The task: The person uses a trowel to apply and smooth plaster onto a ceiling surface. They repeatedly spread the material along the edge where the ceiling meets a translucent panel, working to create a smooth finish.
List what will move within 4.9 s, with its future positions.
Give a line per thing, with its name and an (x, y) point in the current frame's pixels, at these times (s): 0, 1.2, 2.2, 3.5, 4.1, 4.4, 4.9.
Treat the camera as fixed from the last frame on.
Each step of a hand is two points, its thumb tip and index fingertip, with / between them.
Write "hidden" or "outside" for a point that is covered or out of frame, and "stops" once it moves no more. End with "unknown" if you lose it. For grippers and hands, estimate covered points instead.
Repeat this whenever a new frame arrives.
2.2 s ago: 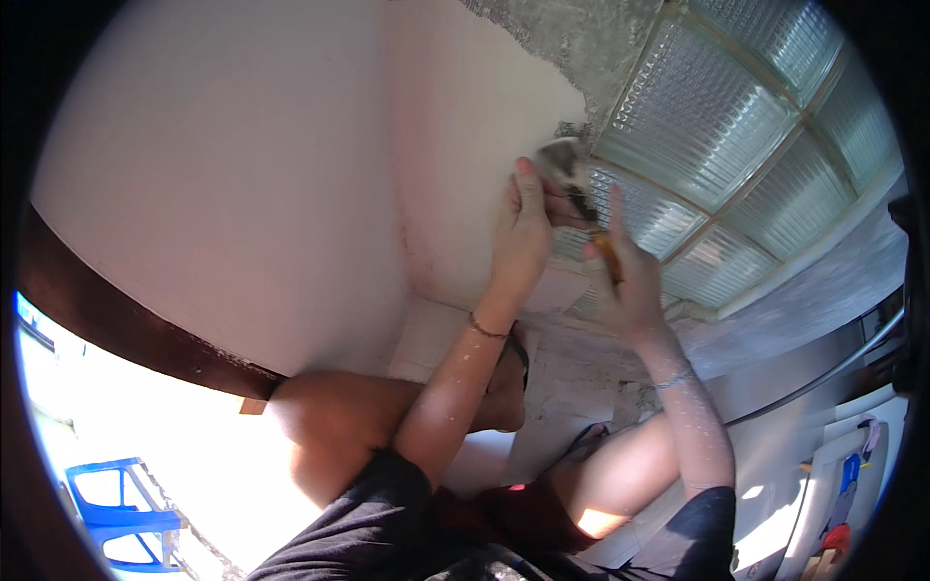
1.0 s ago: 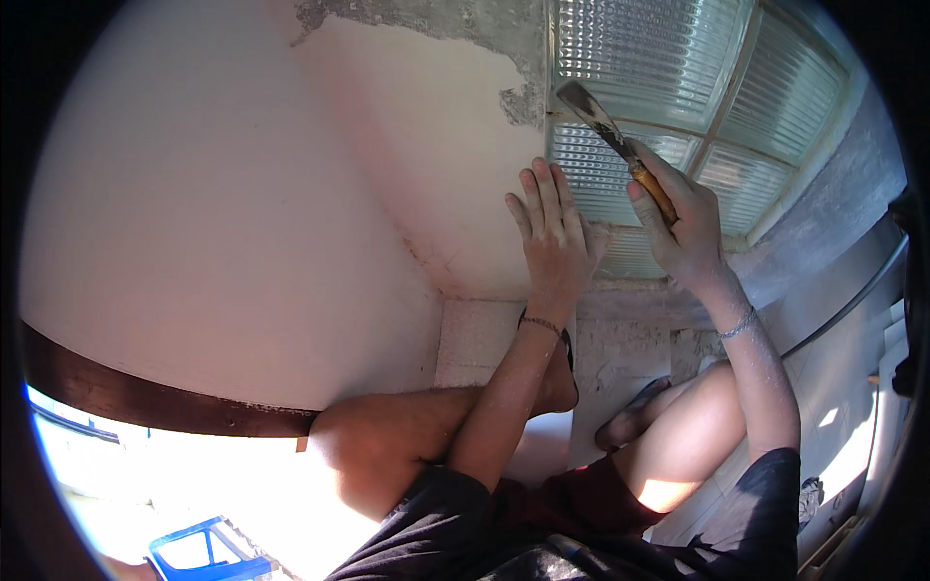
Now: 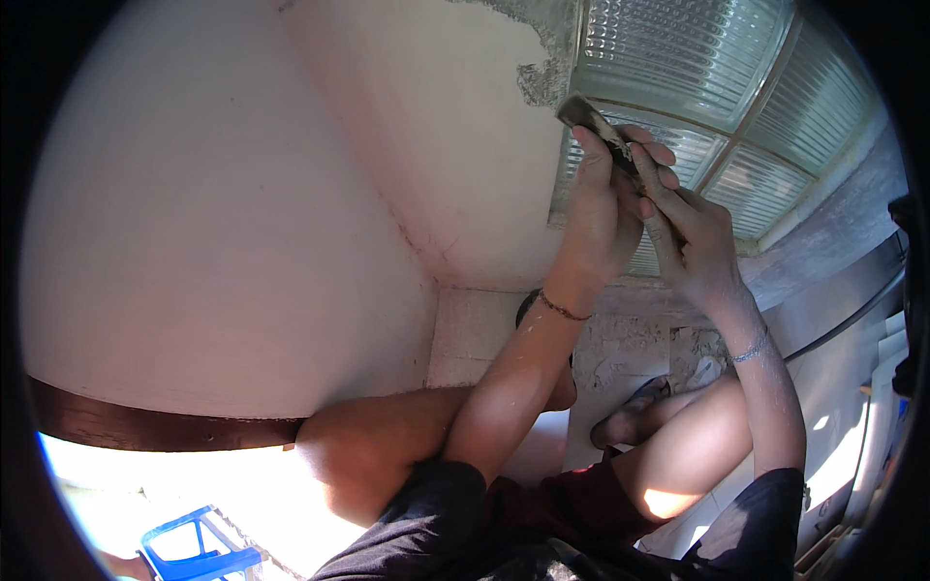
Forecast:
metal putty knife with wooden handle: (622, 157) (608, 154) (626, 166) (626, 168) (577, 153) (631, 176) (615, 170)
left hand: (566, 127)/(641, 133) (551, 125)/(640, 165) (579, 129)/(654, 183) (585, 129)/(653, 193) (532, 118)/(615, 168) (587, 138)/(660, 193) (573, 135)/(647, 186)
right hand: (646, 204)/(634, 145) (630, 216)/(616, 154) (645, 230)/(638, 149) (636, 246)/(634, 165) (607, 221)/(594, 143) (642, 241)/(638, 161) (635, 235)/(627, 159)

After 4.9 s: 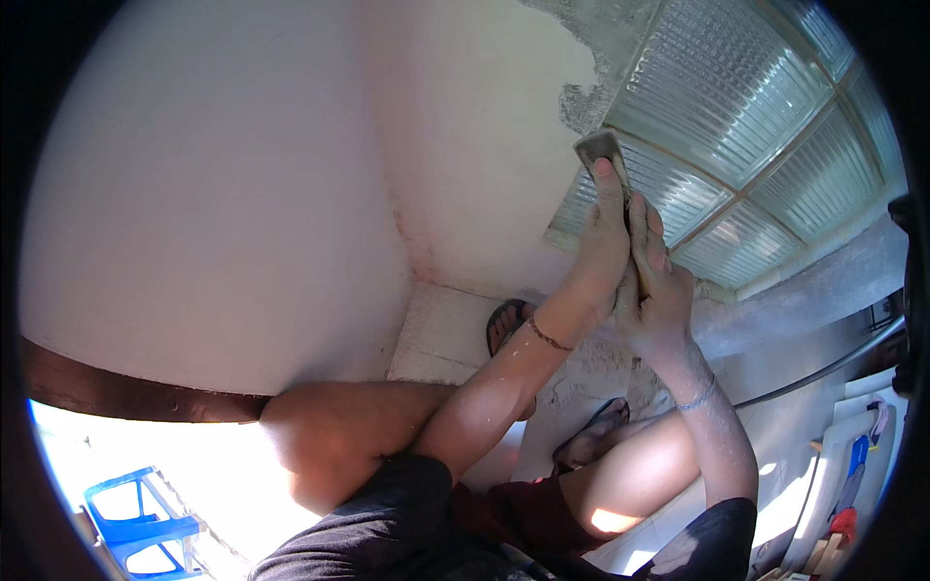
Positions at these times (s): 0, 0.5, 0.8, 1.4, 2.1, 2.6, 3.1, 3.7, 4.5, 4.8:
metal putty knife with wooden handle: (625, 200) (562, 186) (675, 213) (702, 257) (664, 300) (667, 239) (665, 137) (664, 151) (650, 155) (647, 153)
left hand: (594, 159)/(651, 222) (519, 157)/(593, 190) (561, 193)/(500, 157) (567, 250)/(527, 219) (548, 278)/(557, 272) (573, 256)/(583, 248) (697, 241)/(661, 143) (681, 244)/(641, 140) (695, 259)/(653, 152) (697, 267)/(652, 158)
right hand: (629, 265)/(640, 194) (582, 231)/(576, 168) (669, 255)/(681, 197) (703, 292)/(718, 244) (663, 338)/(673, 310) (681, 272)/(705, 250) (689, 138)/(713, 131) (688, 149)/(712, 143) (684, 145)/(715, 147) (677, 143)/(711, 148)

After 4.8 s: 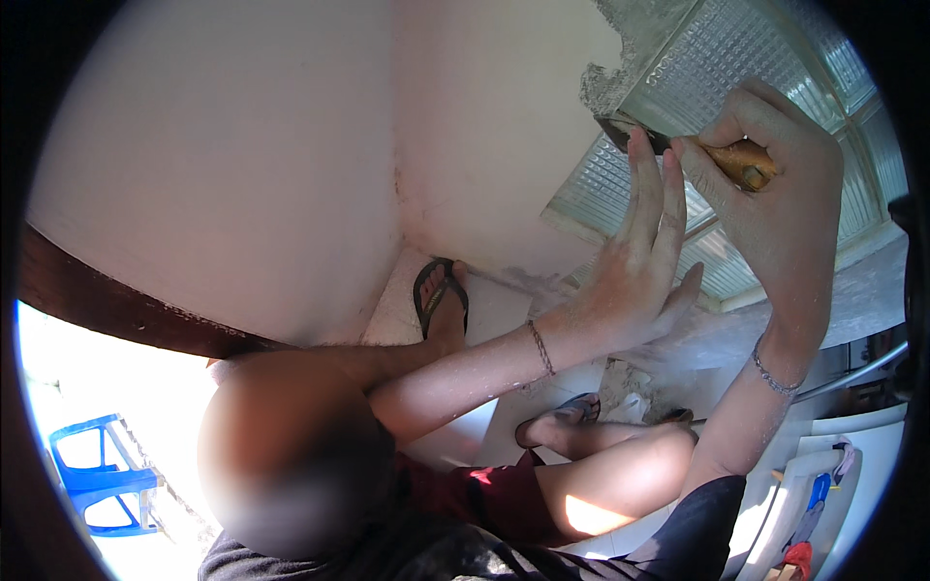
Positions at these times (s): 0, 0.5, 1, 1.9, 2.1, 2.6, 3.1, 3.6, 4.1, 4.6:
metal putty knife with wooden handle: (667, 144) (661, 145) (651, 146) (651, 122) (652, 128) (672, 114) (688, 148) (675, 151) (658, 151) (670, 157)
left hand: (697, 268)/(672, 148) (696, 272)/(669, 152) (693, 272)/(658, 147) (672, 247)/(646, 124) (650, 238)/(638, 125) (636, 274)/(642, 173) (645, 295)/(659, 189) (644, 295)/(660, 186) (639, 291)/(646, 173) (637, 291)/(647, 178)
right hand: (700, 137)/(733, 147) (688, 144)/(724, 147) (679, 143)/(711, 150) (681, 47)/(698, 80) (746, 94)/(688, 100) (837, 94)/(772, 115) (847, 142)/(771, 139) (859, 214)/(770, 157) (837, 164)/(757, 184) (811, 187)/(753, 209)

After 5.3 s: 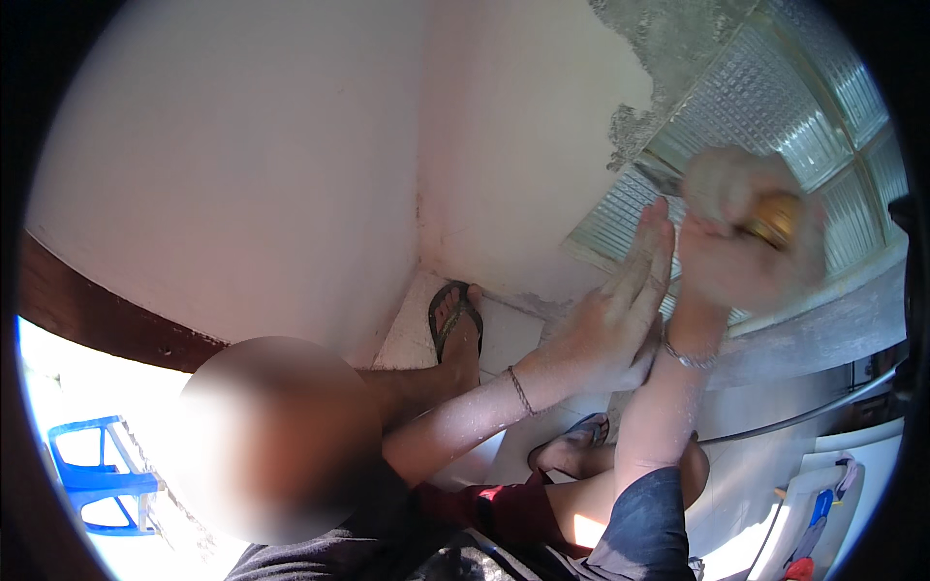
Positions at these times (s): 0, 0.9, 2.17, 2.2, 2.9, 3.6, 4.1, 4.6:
metal putty knife with wooden handle: (687, 189) (683, 186) (690, 207) (677, 202) (663, 205) (636, 205) (650, 199) (686, 206)
left hand: (647, 324)/(666, 216) (648, 327)/(662, 217) (631, 315)/(634, 208) (630, 315)/(630, 207) (623, 327)/(637, 222) (620, 323)/(632, 219) (615, 326)/(628, 219) (625, 327)/(622, 223)
right hand: (840, 210)/(762, 212) (839, 257)/(763, 259) (709, 184)/(672, 214) (702, 180)/(669, 212) (802, 260)/(715, 253) (769, 244)/(710, 246) (800, 259)/(720, 253) (811, 265)/(738, 251)

